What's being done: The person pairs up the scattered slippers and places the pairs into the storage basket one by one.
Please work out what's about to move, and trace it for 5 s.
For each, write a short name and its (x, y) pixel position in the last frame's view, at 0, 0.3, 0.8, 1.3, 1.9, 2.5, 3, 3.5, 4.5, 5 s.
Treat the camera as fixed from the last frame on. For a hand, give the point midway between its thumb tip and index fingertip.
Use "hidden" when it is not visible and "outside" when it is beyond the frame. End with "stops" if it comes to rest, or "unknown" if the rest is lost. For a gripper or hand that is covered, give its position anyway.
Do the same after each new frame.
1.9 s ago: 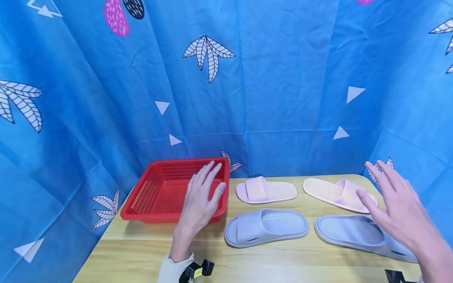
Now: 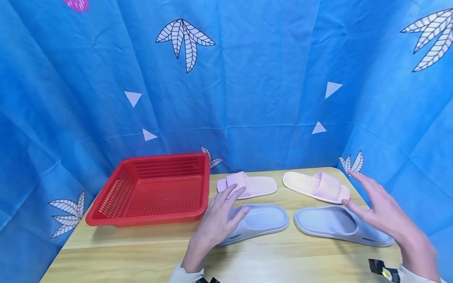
left hand: (245, 199) (245, 202) (247, 205) (247, 208) (245, 211) (247, 215) (246, 217) (246, 219) (245, 220) (249, 217)
right hand: (345, 185) (343, 187) (344, 192) (342, 203) (341, 210) (340, 216) (338, 221) (338, 223) (340, 221) (343, 217)

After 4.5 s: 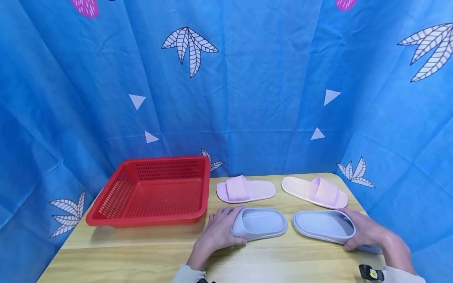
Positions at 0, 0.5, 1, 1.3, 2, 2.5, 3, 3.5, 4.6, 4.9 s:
gray slipper: (247, 225) (252, 222) (255, 220) (257, 218) (249, 194) (235, 182) (229, 176) (225, 174) (235, 175) (237, 175)
gray slipper: (339, 230) (341, 225) (343, 218) (346, 212) (351, 197) (352, 191) (347, 183) (344, 179) (333, 177) (331, 177)
left hand: (243, 224) (248, 221) (250, 220) (250, 218) (240, 196) (223, 185) (215, 180) (210, 179) (218, 180) (220, 180)
right hand: (339, 228) (342, 223) (344, 216) (346, 212) (353, 199) (356, 195) (355, 188) (352, 184) (346, 184) (343, 183)

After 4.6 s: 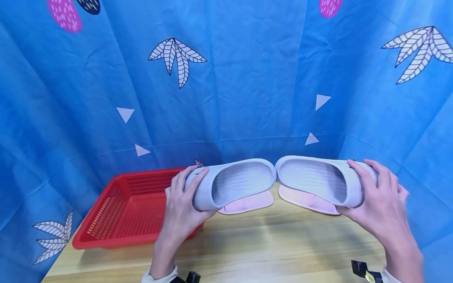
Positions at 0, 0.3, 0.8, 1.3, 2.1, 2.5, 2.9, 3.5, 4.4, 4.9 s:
gray slipper: (228, 185) (230, 185) (233, 186) (235, 189) (239, 191) (242, 192) (245, 193) (248, 195) stops
gray slipper: (328, 182) (325, 182) (321, 184) (317, 187) (303, 188) (298, 189) (294, 191) (292, 194) (286, 195) (284, 194)
left hand: (211, 191) (213, 191) (215, 194) (218, 195) (222, 197) (223, 198) (226, 199) (229, 201) stops
right hand: (341, 188) (339, 187) (331, 186) (328, 193) (318, 193) (313, 194) (306, 194) (296, 197) stops

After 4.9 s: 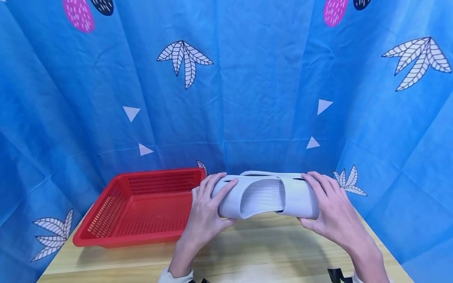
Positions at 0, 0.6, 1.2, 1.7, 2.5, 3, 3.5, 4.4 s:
gray slipper: (287, 195) (286, 194) (285, 196) (282, 198) (280, 201) (277, 201) stops
left hand: (236, 202) (235, 201) (235, 202) (235, 202) (238, 204) (240, 205) (242, 205) (246, 206)
right hand: (299, 198) (297, 199) (298, 200) (296, 200) (293, 202) (290, 201) (289, 201) (285, 203)

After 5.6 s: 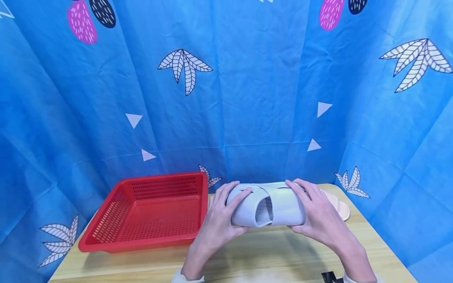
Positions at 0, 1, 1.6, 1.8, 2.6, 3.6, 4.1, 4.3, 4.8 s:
left hand: (249, 211) (231, 208) (211, 208) (203, 212) (175, 217) (146, 225) (137, 230) (135, 231) (133, 238)

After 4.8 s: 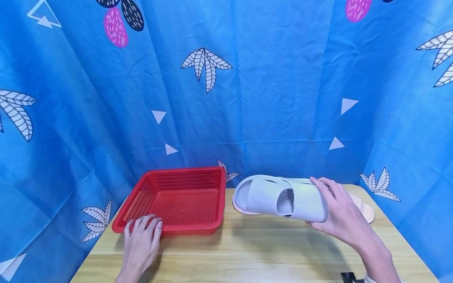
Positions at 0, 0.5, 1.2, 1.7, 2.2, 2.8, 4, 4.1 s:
gray slipper: (276, 197) (274, 199) (272, 196) (264, 196) (253, 192) (239, 191) (213, 190) (211, 189)
gray slipper: (296, 200) (294, 202) (292, 201) (282, 199) (271, 196) (257, 193) (231, 189) (228, 188)
right hand: (307, 202) (305, 204) (301, 205) (290, 203) (279, 199) (265, 195) (239, 190) (237, 189)

